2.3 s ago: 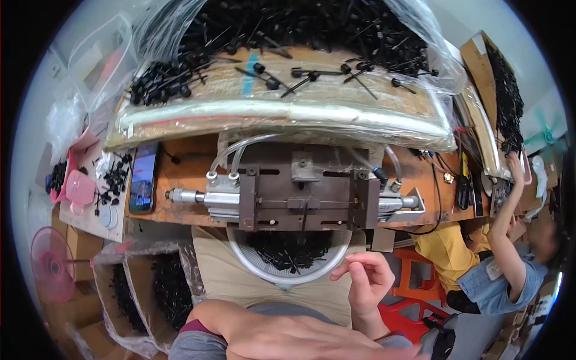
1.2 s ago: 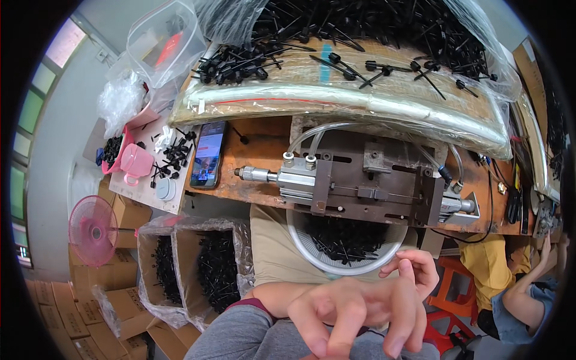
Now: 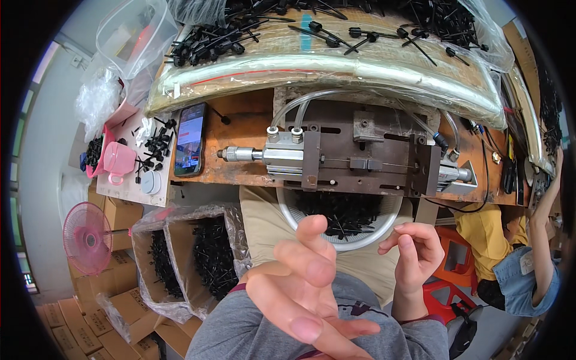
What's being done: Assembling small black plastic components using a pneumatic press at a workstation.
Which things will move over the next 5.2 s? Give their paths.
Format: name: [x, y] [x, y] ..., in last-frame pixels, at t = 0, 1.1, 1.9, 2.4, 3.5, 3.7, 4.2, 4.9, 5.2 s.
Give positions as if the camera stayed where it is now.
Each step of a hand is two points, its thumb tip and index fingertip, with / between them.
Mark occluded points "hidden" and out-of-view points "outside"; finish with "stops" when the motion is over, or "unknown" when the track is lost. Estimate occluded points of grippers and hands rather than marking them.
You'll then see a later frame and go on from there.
black plastic stem with cap: [415, 45] [415, 45] [420, 136] [411, 203] [362, 157] [362, 158] [371, 175] [367, 210] [365, 224]
black plastic stem with cap: [362, 43] [362, 43] [362, 43] [362, 43] [340, 139] [347, 149] [362, 161] [362, 153] [362, 155]
left hand: [368, 303]/[316, 349] [338, 211]/[325, 208] [305, 153]/[298, 146] [341, 48]/[336, 29] [351, 184]/[354, 155] [347, 207]/[352, 177] [356, 214]/[360, 197] stops
right hand: [400, 237]/[397, 228] [432, 68]/[436, 60] [415, 64]/[420, 59] [394, 206]/[418, 183] [366, 211]/[364, 197] [367, 209]/[366, 194] [387, 219]/[397, 208] [379, 225]/[379, 221] [361, 218]/[359, 215]

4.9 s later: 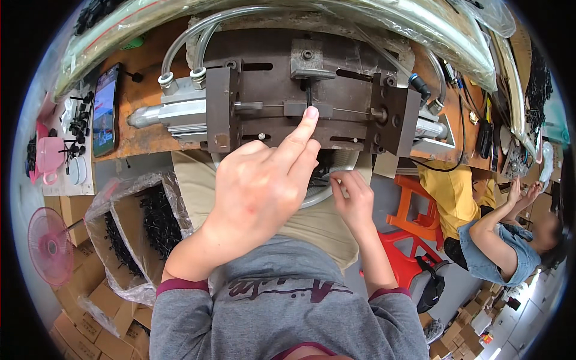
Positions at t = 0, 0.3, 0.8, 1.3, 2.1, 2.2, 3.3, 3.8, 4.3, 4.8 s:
black plastic stem with cap: [316, 169] [314, 185] [311, 207] [322, 220] [328, 222] [328, 222] [329, 222] [320, 227] [315, 226] [273, 231]
left hand: [303, 166]/[307, 147] [301, 170]/[304, 152] [292, 224]/[304, 199] [303, 250]/[314, 233] [296, 263]/[307, 247] [296, 263]/[307, 247] [296, 262]/[305, 247] [292, 262]/[301, 246] [293, 268]/[294, 245] [276, 254]/[267, 242]
right hand: [334, 180]/[334, 176] [313, 170]/[310, 166] [312, 211]/[312, 205] [341, 188]/[325, 194] [352, 195]/[330, 197] [351, 196]/[329, 197] [347, 201]/[330, 201] [348, 202]/[324, 194] [335, 203]/[321, 194] [383, 122]/[371, 93]

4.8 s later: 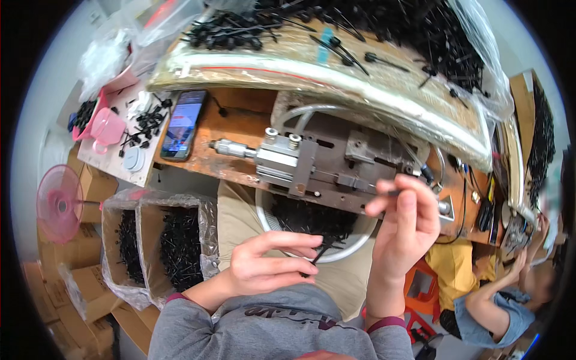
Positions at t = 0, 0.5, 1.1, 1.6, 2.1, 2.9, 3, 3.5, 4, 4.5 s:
black plastic stem with cap: [316, 258] [269, 247] hidden hidden hidden hidden hidden hidden hidden hidden
black plastic stem with cap: hidden hidden [430, 78] [430, 78] [409, 128] [359, 211] [346, 202] [347, 175] [332, 216] [311, 265]
black plastic stem with cap: hidden hidden hidden hidden hidden [390, 218] [410, 210] [416, 224] [398, 230] [360, 224]
black plastic stem with cap: hidden hidden hidden hidden hidden [400, 209] [404, 210] [435, 253] [399, 251] [363, 245]
left hand: [309, 279]/[310, 265] [278, 260]/[270, 246] [333, 251]/[341, 204] [312, 252]/[321, 224] [306, 255]/[316, 233] [340, 248]/[356, 228] [335, 243]/[349, 222] [340, 222]/[345, 209] [344, 231]/[350, 215] [348, 258]/[354, 233]
right hand: [401, 192]/[397, 176] [281, 9]/[277, 14] [483, 134]/[481, 129] [437, 80]/[432, 68] [425, 82]/[420, 73] [406, 200]/[402, 184] [419, 203]/[419, 183] [407, 231]/[429, 222] [382, 235]/[395, 232] [353, 248]/[359, 233]

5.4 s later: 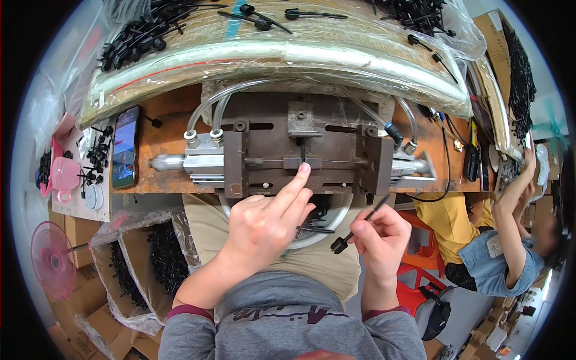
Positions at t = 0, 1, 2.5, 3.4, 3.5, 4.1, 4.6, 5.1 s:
black plastic stem with cap: [315, 230] [285, 305] [323, 218] [320, 239] [320, 238] [316, 246] [313, 247] [299, 248]
black plastic stem with cap: [358, 226] [325, 240] [303, 173] hidden hidden hidden hidden hidden
left hand: [306, 208]/[302, 194] [307, 273]/[316, 259] [303, 244]/[310, 214] [306, 287]/[309, 270] [306, 287]/[307, 270] [304, 288]/[306, 271] [301, 285]/[305, 268] [295, 286]/[296, 265]
right hand: [349, 223]/[359, 228] [341, 207]/[335, 213] [342, 213]/[339, 205] [350, 214]/[330, 215] [351, 213]/[329, 216] [344, 222]/[322, 227] [338, 222]/[320, 226] [322, 228]/[312, 221]

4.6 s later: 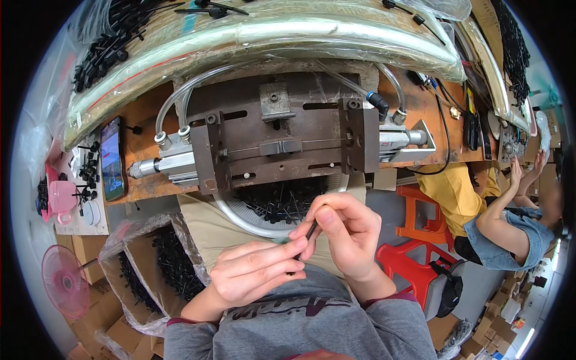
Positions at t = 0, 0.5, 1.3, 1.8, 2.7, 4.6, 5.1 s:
black plastic stem with cap: [309, 234] [295, 237] [292, 219] [282, 140] [286, 132] hidden hidden
black plastic stem with cap: outside outside outside outside outside [288, 143] [289, 137]
black plastic stem with cap: [220, 5] [220, 5] [220, 5] [220, 5] [220, 5] [391, 150] [348, 170]
black plastic stem with cap: [203, 12] [203, 12] [203, 12] [203, 12] [203, 12] [361, 226] [388, 242]
left hand: [297, 277]/[297, 260] [290, 278]/[287, 256] [290, 261]/[286, 243] [290, 197]/[285, 182] [293, 193]/[289, 181] [288, 204]/[287, 187] [290, 196]/[288, 180]
right hand: [324, 208]/[306, 214] [309, 216]/[297, 209] [299, 220]/[291, 215] [312, 217]/[305, 207] [228, 22]/outside [366, 198]/[362, 189] [353, 218]/[364, 212]

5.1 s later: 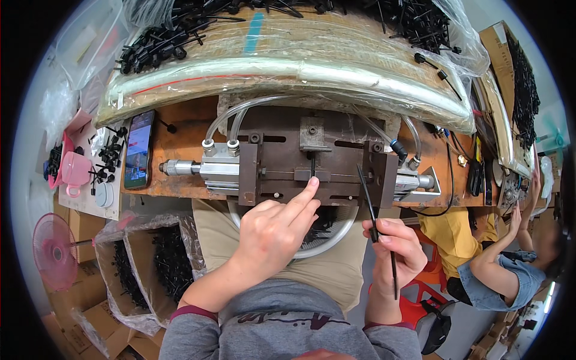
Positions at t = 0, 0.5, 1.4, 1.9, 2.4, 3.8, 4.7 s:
black plastic stem with cap: [367, 202] [329, 208] [312, 167] hidden hidden hidden hidden
black plastic stem with cap: [393, 265] [364, 266] [362, 231] [340, 232] [335, 247] [334, 242] [330, 245]
left hand: [310, 219]/[311, 205] [320, 248]/[321, 227] [309, 225]/[312, 207] [316, 270]/[324, 257] [314, 282]/[321, 266] [308, 280]/[317, 268] [306, 281]/[315, 270]
right hand: [364, 244]/[375, 240] [333, 252]/[344, 246] [354, 231]/[349, 225] [348, 220]/[332, 224] [350, 225]/[339, 228] [357, 219]/[335, 219] [347, 228]/[327, 226]

